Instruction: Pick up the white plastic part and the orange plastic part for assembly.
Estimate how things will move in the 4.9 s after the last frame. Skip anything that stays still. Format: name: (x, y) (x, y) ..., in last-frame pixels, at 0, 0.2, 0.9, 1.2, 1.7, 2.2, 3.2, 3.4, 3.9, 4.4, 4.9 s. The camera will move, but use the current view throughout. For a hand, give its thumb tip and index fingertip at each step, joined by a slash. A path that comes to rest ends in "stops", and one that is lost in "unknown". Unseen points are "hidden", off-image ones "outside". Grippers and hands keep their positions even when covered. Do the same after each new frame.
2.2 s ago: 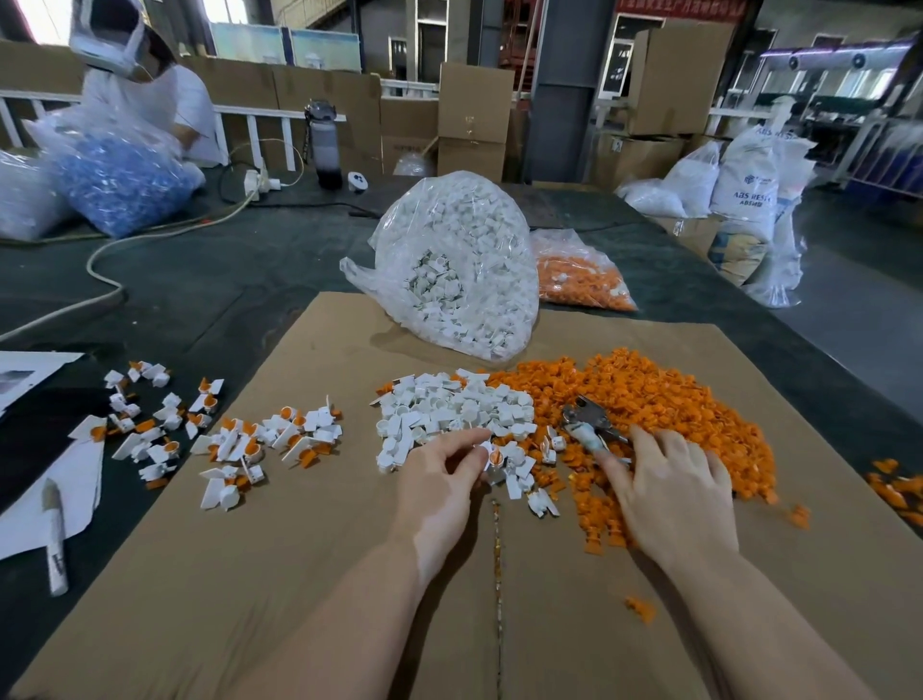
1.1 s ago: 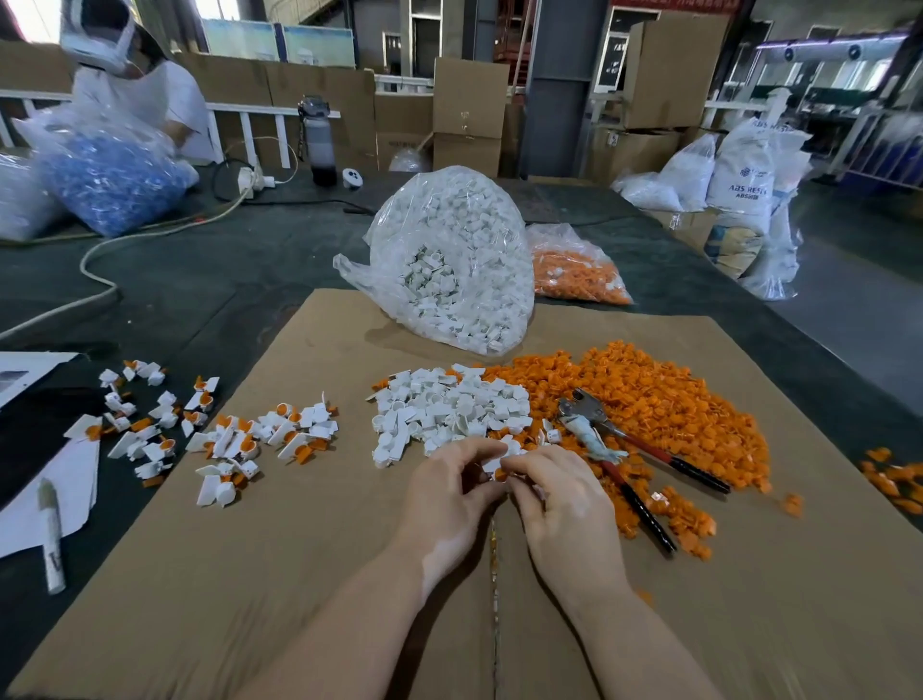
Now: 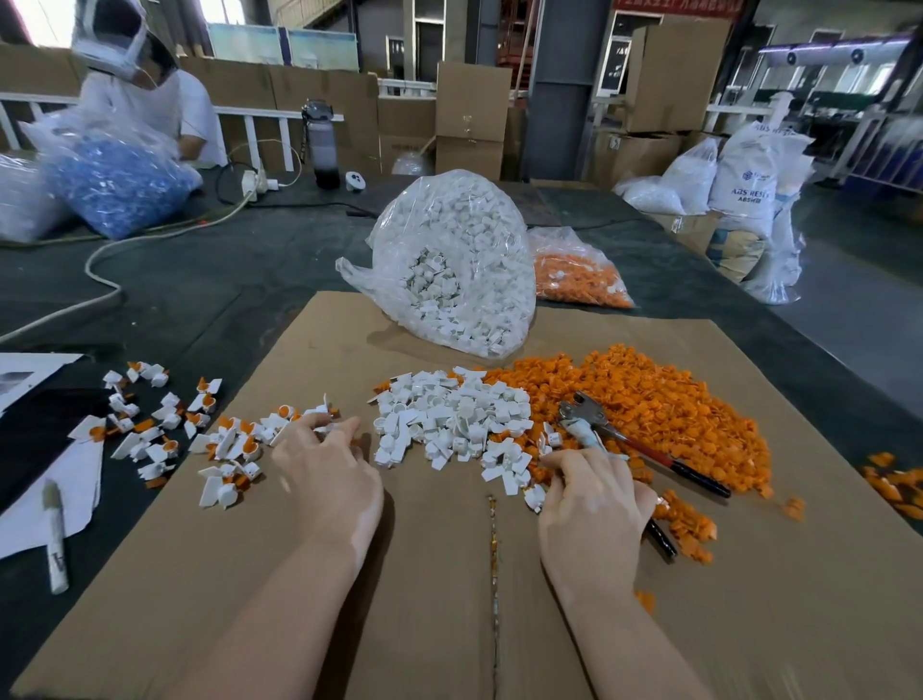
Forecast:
white plastic part: hidden hidden hidden hidden (480, 459) (494, 466) (498, 473) (496, 472) stops
orange plastic part: hidden hidden hidden hidden hidden (512, 469) (507, 478) (504, 477) (499, 476) (500, 478) (494, 468)
left hand: (345, 443)/(350, 416) (398, 445)/(388, 428) (388, 438)/(382, 420) (406, 429)/(401, 395) (489, 456)/(494, 434) (489, 465)/(490, 461) (495, 467)/(504, 462) (497, 472)/(508, 468) (482, 471)/(498, 455) (489, 468)/(499, 456) (493, 469)/(498, 456)
right hand: (561, 489)/(548, 468) (568, 493)/(555, 468) (539, 483)/(549, 475) (530, 472)/(538, 474) (530, 475)/(529, 452) (511, 478)/(514, 462) (506, 496)/(523, 511) (505, 492)/(524, 510) (497, 492)/(496, 458) (498, 488)/(496, 466) (495, 482)/(502, 458)

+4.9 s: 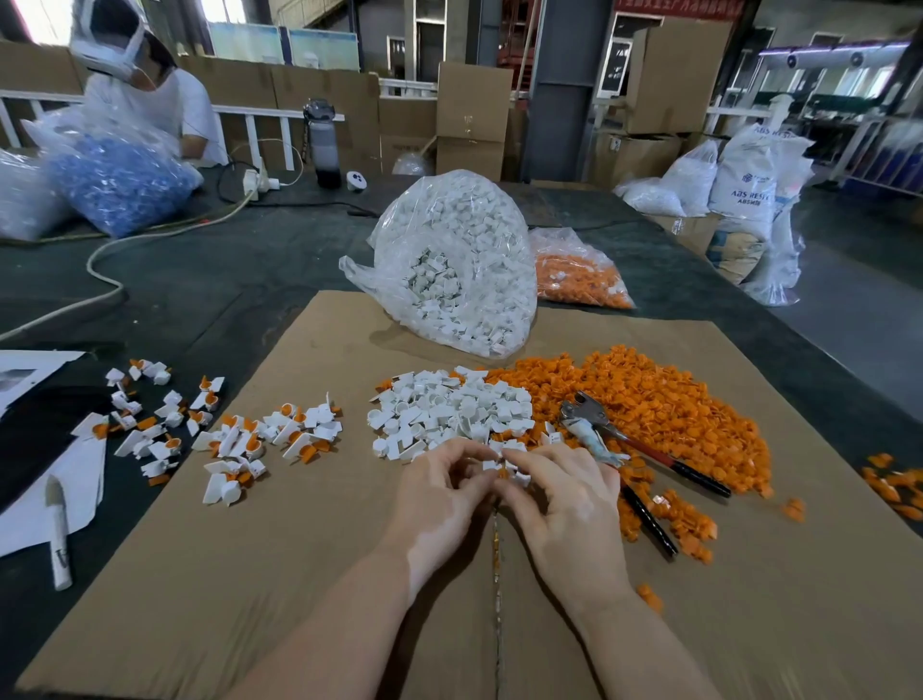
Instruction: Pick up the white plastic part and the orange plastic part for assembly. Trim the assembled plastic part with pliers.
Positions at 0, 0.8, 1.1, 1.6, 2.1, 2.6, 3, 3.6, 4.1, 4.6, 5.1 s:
pliers with red and black handles: (614, 445) (604, 431) (536, 442) (522, 459) (522, 450) (609, 441) (619, 447) stops
white plastic part: (493, 466) (478, 446) (471, 421) (461, 415) (463, 415) (464, 443) (476, 468) (460, 464) (323, 422) (309, 471) (309, 471)
orange plastic part: (496, 466) (487, 451) (475, 419) (467, 412) (472, 434) (477, 458) (481, 478) hidden hidden (311, 459) (311, 459)
left hand: (495, 468)/(500, 455) (483, 449)/(482, 436) (470, 421)/(466, 410) (461, 419)/(459, 412) (462, 421)/(458, 410) (461, 443)/(469, 416) (471, 464)/(490, 434) (477, 459)/(482, 444) (318, 428)/(325, 418) (414, 438)/(418, 430) (453, 448)/(472, 448)
right hand: (497, 481)/(504, 457) (601, 431)/(627, 439) (535, 442)/(556, 485) (514, 454)/(524, 498) (512, 446)/(542, 484) (598, 447)/(640, 441) (492, 487)/(490, 484) (507, 474)/(508, 472) (548, 471)/(544, 461) (558, 490)/(543, 466) (557, 482)/(558, 470)

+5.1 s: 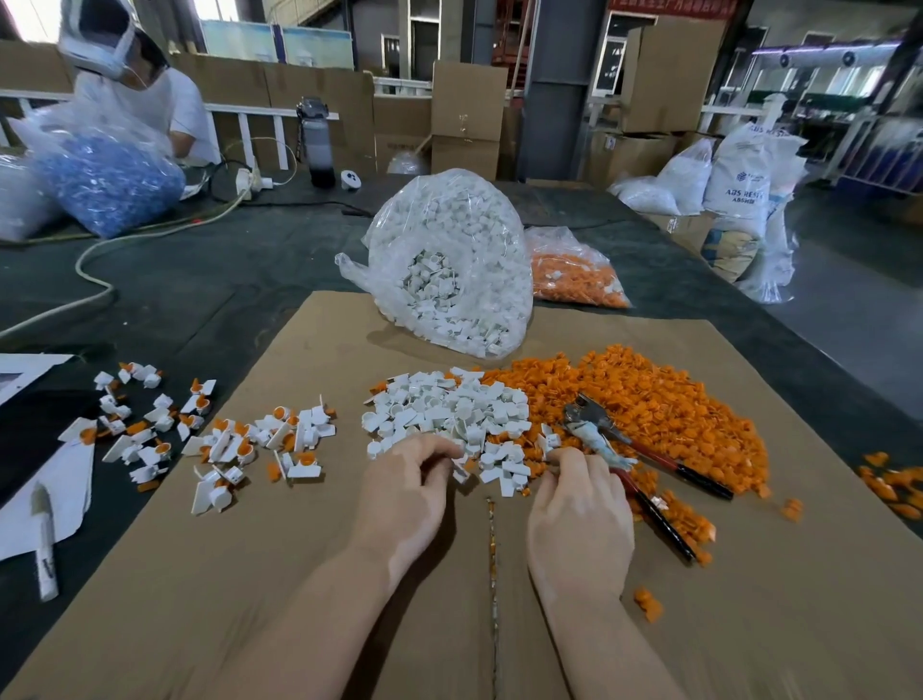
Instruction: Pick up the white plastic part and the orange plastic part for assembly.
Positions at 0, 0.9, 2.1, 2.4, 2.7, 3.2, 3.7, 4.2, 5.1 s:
orange plastic part: hidden hidden hidden hidden hidden (543, 479) (529, 476) (515, 472) (497, 479)
left hand: (449, 451)/(468, 451) (333, 434)/(351, 407) (493, 457)/(496, 444) (493, 458)/(498, 446) (490, 454)/(495, 440) (491, 456)/(494, 437) (492, 460)/(498, 440) (499, 468)/(499, 464) (484, 462)/(493, 459)
right hand: (554, 484)/(555, 472) (557, 501)/(565, 473) (548, 477)/(538, 459) (579, 524)/(588, 489) (606, 529)/(589, 512) (539, 472)/(530, 460) (514, 471)/(498, 450) (521, 472)/(517, 470) (493, 493)/(502, 463)

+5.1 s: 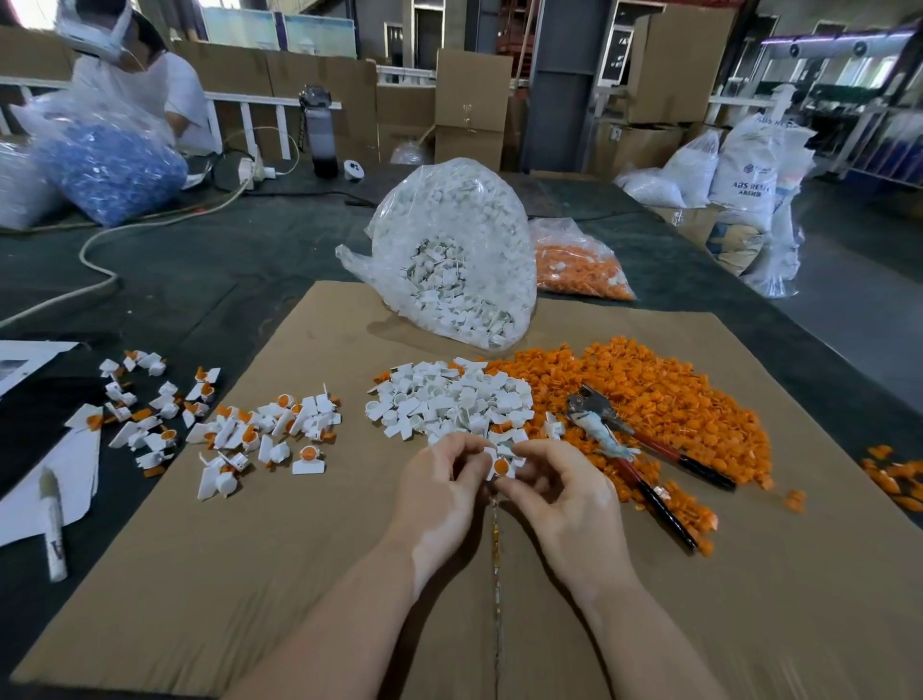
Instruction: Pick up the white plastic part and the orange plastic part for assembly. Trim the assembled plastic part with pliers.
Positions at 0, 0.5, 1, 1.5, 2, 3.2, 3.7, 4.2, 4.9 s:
pliers with red and black handles: (619, 437) (619, 437) (619, 437) (615, 439) (538, 444) (566, 440) (611, 434) (619, 438) (619, 438)
white plastic part: (500, 465) (497, 465) (495, 456) (486, 435) (482, 420) (472, 428) (487, 441) (473, 452) (398, 439)
orange plastic part: (500, 468) (504, 470) (499, 454) (495, 439) (490, 421) (481, 432) (493, 454) (478, 462) (403, 450)
left hand: (487, 451)/(496, 448) (488, 451)/(497, 451) (500, 454)/(494, 450) (497, 435)/(489, 434) (489, 423)/(485, 421) (476, 429)/(475, 428) (480, 431)/(488, 415) (468, 436)/(479, 428) (410, 430)/(415, 420)
right hand: (496, 481)/(505, 451) (501, 474)/(493, 448) (519, 463)/(526, 433) (609, 459)/(647, 452) (532, 449)/(562, 490) (536, 442)/(578, 455) (576, 443)/(603, 412) (534, 461)/(535, 455) (555, 483)/(545, 464)

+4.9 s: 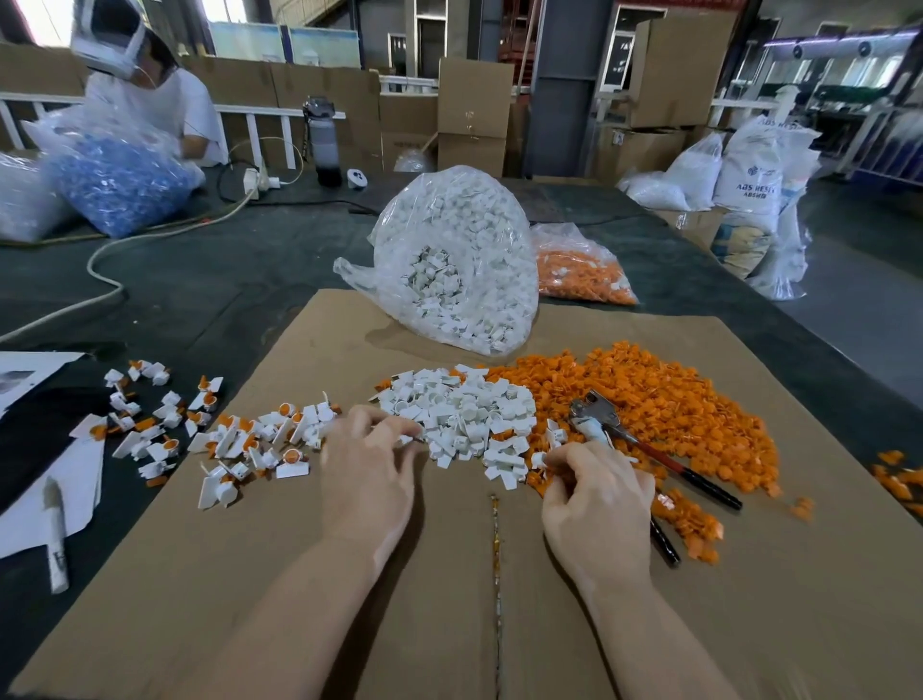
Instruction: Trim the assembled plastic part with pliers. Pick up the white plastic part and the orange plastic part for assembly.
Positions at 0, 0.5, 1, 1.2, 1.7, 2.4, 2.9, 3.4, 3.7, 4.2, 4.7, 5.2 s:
white plastic part: (398, 448) (348, 439) stops
orange plastic part: (404, 458) (353, 450) stops
left hand: (410, 438)/(416, 428) (509, 457)/(526, 446) (480, 448)/(495, 438) (482, 455)/(495, 447) (494, 457)/(499, 446) (487, 460)/(491, 458) (498, 460)/(495, 468) (498, 463)/(496, 469) (497, 465)/(495, 470) (493, 467)/(495, 469) (506, 461)/(510, 464) (496, 469)/(499, 471)
right hand: (557, 491)/(546, 472) (564, 490)/(549, 470) (537, 497)/(535, 477) (536, 487)/(537, 483) (535, 485)/(536, 482) (520, 478)/(529, 485) (515, 485)/(530, 496) (512, 488)/(527, 494) (511, 491)/(524, 495) (513, 484)/(522, 491) (524, 485)/(538, 495) (513, 487)/(531, 495)

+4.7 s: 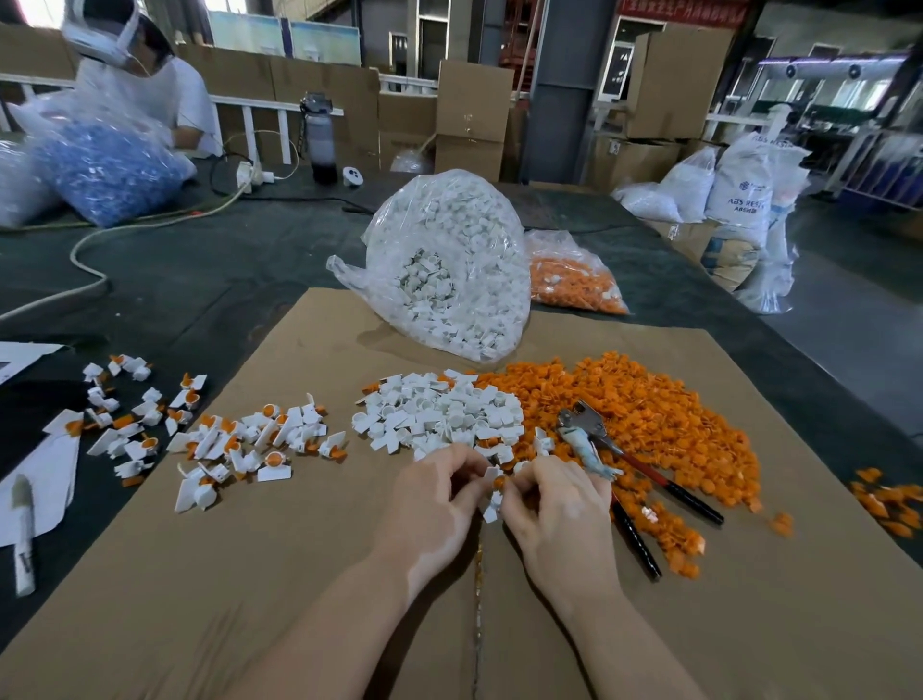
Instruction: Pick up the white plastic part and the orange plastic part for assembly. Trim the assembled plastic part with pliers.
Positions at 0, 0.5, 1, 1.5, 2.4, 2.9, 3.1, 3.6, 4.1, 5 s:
white plastic part: (490, 475) (483, 477) (483, 479) (481, 476) (480, 476) (482, 475) (484, 476) (480, 471) (480, 472) (475, 463)
left hand: (493, 470)/(496, 474) (482, 478)/(485, 480) (479, 484)/(484, 483) (478, 474)/(482, 473) (475, 476)/(480, 477) (475, 477)/(478, 473) (480, 479)/(483, 477) (470, 470)/(480, 457) (472, 471)/(487, 460) (480, 468)/(477, 457)
right hand: (510, 495)/(523, 506) (499, 496)/(516, 505) (498, 500)/(513, 509) (494, 481)/(503, 497) (495, 487)/(505, 503) (497, 498)/(511, 510) (494, 498)/(513, 511) (487, 488)/(493, 467) (488, 492)/(495, 479) (586, 460)/(621, 431)

